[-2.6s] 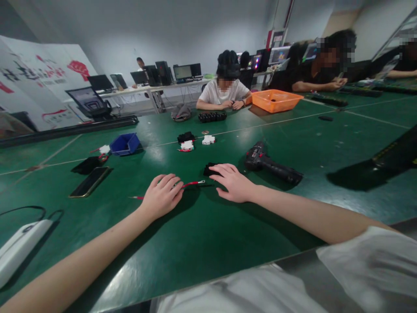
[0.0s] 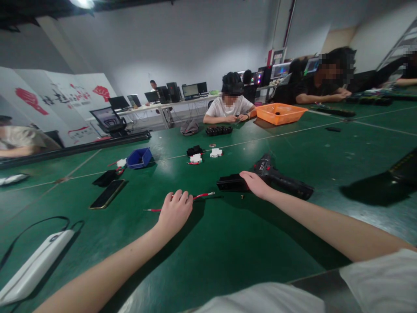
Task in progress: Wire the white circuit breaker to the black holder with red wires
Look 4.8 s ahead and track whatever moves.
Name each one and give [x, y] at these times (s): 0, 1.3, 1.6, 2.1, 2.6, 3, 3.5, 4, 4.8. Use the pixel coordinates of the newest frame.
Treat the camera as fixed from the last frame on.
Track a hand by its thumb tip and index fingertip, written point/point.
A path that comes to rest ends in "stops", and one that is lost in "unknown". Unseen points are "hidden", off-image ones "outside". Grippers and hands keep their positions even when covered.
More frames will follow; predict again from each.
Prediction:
black plastic holder: [233, 183] [229, 185] [232, 191] [232, 195] [229, 197] [229, 198] [228, 197] [222, 197] [223, 194]
left hand: [190, 202]/[191, 199] [190, 201]/[190, 200] [189, 202]/[189, 201] [189, 205]/[199, 194] [188, 205]/[199, 195] [188, 204]/[199, 194] [188, 204]/[199, 194] [188, 203]/[196, 194] [189, 203]/[194, 197]
right hand: [239, 173]/[238, 181] [236, 183]/[241, 191] [242, 187]/[246, 194] [243, 191]/[248, 197] [240, 193]/[246, 201] [238, 193]/[245, 201] [237, 192]/[245, 200] [231, 193]/[240, 205] [233, 188]/[242, 200]

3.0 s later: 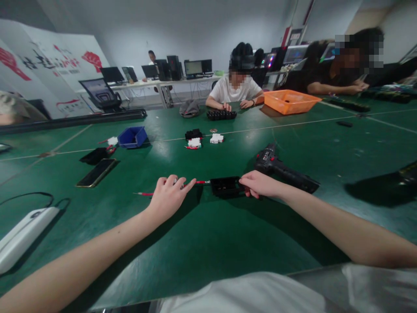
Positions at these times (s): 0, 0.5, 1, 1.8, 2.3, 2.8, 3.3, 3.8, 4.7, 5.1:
left hand: [183, 190]/[195, 180] [183, 189]/[195, 180] [183, 189]/[192, 180] [184, 188]/[190, 183] [184, 188]/[190, 182] [184, 189]/[191, 183] [185, 189]/[191, 183] [183, 189]/[190, 183] [184, 187]/[186, 188] [189, 188]/[186, 189]
right hand: [238, 182]/[245, 190] [237, 181]/[244, 190] [230, 182]/[238, 194] [233, 176]/[241, 190] [232, 179]/[231, 178] [233, 179]/[229, 176] [233, 178]/[228, 175] [229, 192]/[227, 179] [241, 188]/[235, 181] [240, 184]/[237, 183]

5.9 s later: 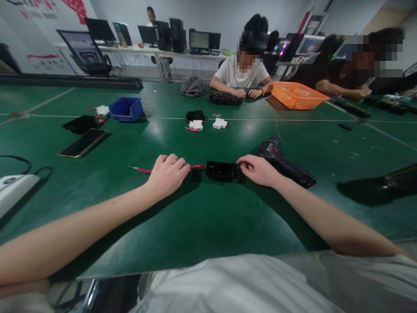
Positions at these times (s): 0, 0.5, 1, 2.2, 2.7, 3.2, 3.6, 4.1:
small metal screw: hidden hidden hidden [242, 158] [212, 164] hidden hidden hidden
right hand: [241, 166]/[237, 165] [242, 169]/[239, 168] [243, 173]/[239, 171] [242, 160]/[246, 160] [216, 166]/[216, 164] [211, 164]/[215, 165] [210, 166]/[216, 165] [264, 158]/[280, 157]

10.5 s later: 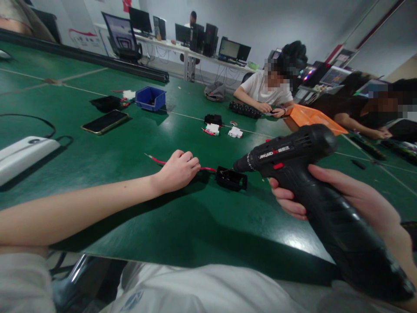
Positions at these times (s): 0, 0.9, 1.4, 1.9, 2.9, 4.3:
black cordless drill: hidden hidden [321, 174] [295, 178] [274, 180] [287, 183]

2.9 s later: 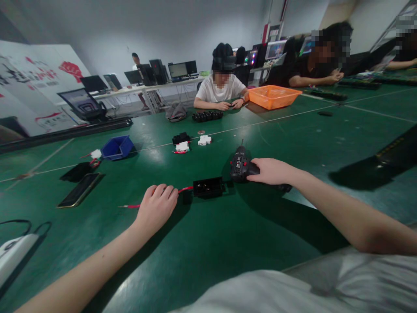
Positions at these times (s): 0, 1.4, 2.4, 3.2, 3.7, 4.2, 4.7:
black cordless drill: [249, 170] [260, 167] stops
left hand: [176, 195]/[177, 192] [175, 195]/[178, 193] [175, 195]/[179, 192] [174, 196]/[178, 191] [199, 257]/[187, 256] [199, 247]/[188, 250] [198, 247]/[187, 248]
right hand: [247, 177]/[253, 171] [230, 175]/[229, 172] [224, 186]/[220, 174] [229, 179]/[227, 177] [226, 211]/[237, 215] [222, 218]/[235, 220] [222, 217]/[233, 220]

